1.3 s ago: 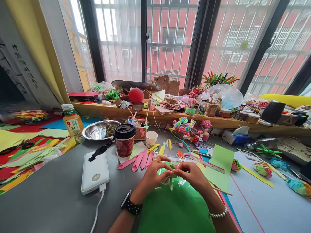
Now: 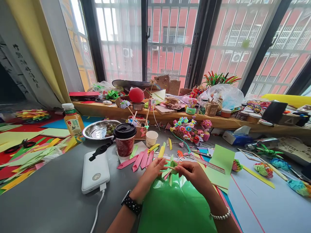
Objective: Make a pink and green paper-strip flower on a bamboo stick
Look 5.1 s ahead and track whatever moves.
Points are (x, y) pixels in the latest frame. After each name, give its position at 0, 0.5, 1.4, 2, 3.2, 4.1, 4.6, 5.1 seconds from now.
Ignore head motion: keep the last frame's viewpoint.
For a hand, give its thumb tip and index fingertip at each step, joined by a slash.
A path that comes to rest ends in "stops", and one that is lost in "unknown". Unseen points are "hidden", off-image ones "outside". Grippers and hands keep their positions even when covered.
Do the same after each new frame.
pink and green paper flower: (171, 170) (170, 171) (169, 170) (167, 167) (168, 166) (168, 165) stops
left hand: (166, 158)/(169, 159) (174, 169)/(175, 164) (171, 167)/(175, 165) (170, 164)/(172, 164) (170, 163)/(173, 160) (168, 161)/(169, 158) (170, 168)/(173, 167) (168, 166)/(171, 166)
right hand: (174, 167)/(175, 175) (174, 170)/(172, 172) (173, 168)/(171, 170) (171, 169)/(171, 170) (171, 168)/(171, 170) (172, 167)/(172, 169) stops

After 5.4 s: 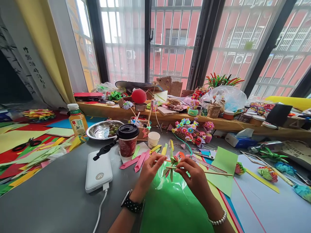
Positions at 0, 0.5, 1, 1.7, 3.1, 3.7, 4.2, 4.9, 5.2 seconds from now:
pink and green paper flower: (172, 166) (170, 169) (171, 167) (169, 167) (172, 170) (174, 166) (174, 169) (174, 173) (174, 173)
bamboo stick: (200, 172) (195, 172) (196, 171) (196, 173) (196, 168) (197, 166) (195, 170) (194, 173) (194, 173)
left hand: (165, 159)/(167, 160) (170, 166)/(172, 162) (171, 168)/(173, 161) (171, 168)/(171, 161) (171, 170)/(172, 164) (172, 171)/(172, 153) (175, 177)/(174, 161) (177, 183)/(177, 167) (176, 182)/(177, 166)
right hand: (176, 168)/(176, 169) (175, 172)/(174, 173) (177, 168)/(176, 170) (176, 169)/(175, 170) (176, 174)/(178, 162) (179, 170)/(180, 162) (177, 171)/(177, 166) (179, 174)/(178, 175) (178, 174)/(178, 176)

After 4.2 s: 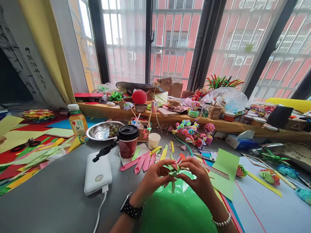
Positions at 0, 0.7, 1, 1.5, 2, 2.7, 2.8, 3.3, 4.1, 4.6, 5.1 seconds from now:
pink and green paper flower: (174, 172) (175, 176) (175, 175) (178, 167) (174, 165) (169, 165) (168, 165) (169, 167) (174, 179) (174, 179) (171, 179)
bamboo stick: (196, 173) (195, 176) (195, 176) (198, 172) (200, 167) (193, 171) (193, 170) (192, 173) (193, 173) (195, 176) (194, 178)
left hand: (176, 179)/(175, 163) (178, 185)/(178, 170) (177, 184)/(177, 169) (173, 172)/(174, 164) (167, 165)/(165, 159) (169, 165)/(168, 156) (170, 166)/(169, 156) (171, 168)/(171, 160) (178, 186)/(184, 172) (177, 182)/(180, 175) (176, 179)/(175, 172)
right hand: (177, 174)/(178, 168) (180, 177)/(179, 177) (179, 176)/(179, 179) (184, 167)/(183, 169) (189, 163)/(186, 159) (182, 170)/(182, 174) (181, 171)/(182, 175) (177, 176)/(178, 169) (179, 173)/(181, 171) (179, 175)/(177, 176) (176, 177)/(174, 180)

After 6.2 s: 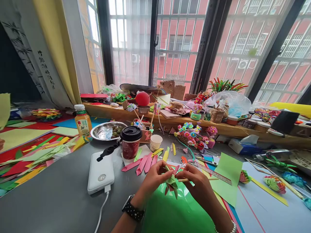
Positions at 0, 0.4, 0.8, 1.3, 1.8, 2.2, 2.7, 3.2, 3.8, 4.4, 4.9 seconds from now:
pink and green paper flower: (172, 182) (171, 181) (172, 181) (176, 177) (176, 177) (176, 178) (176, 180) (176, 183) (177, 187) stops
left hand: (175, 172)/(170, 171) (177, 173)/(172, 172) (177, 173)/(175, 170) (176, 172)/(178, 171) (176, 174)/(177, 172) (176, 174)/(177, 172) (175, 173)/(177, 173) (175, 175)/(176, 175) (179, 181)/(177, 178) stops
right hand: (180, 176)/(176, 179) (176, 173)/(178, 177) (175, 174)/(178, 176) (179, 174)/(179, 172) (180, 175)/(180, 172) (180, 175)/(181, 174) (179, 174)/(182, 173) (177, 178)/(180, 178) stops

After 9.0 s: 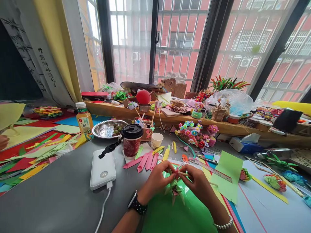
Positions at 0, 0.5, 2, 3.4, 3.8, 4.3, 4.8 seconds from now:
left hand: (178, 174)/(176, 174) (177, 174)/(177, 174) (178, 175)/(175, 173) (177, 176)/(173, 170) (174, 167)/(174, 169) (176, 173)/(175, 173) (177, 174)/(177, 175)

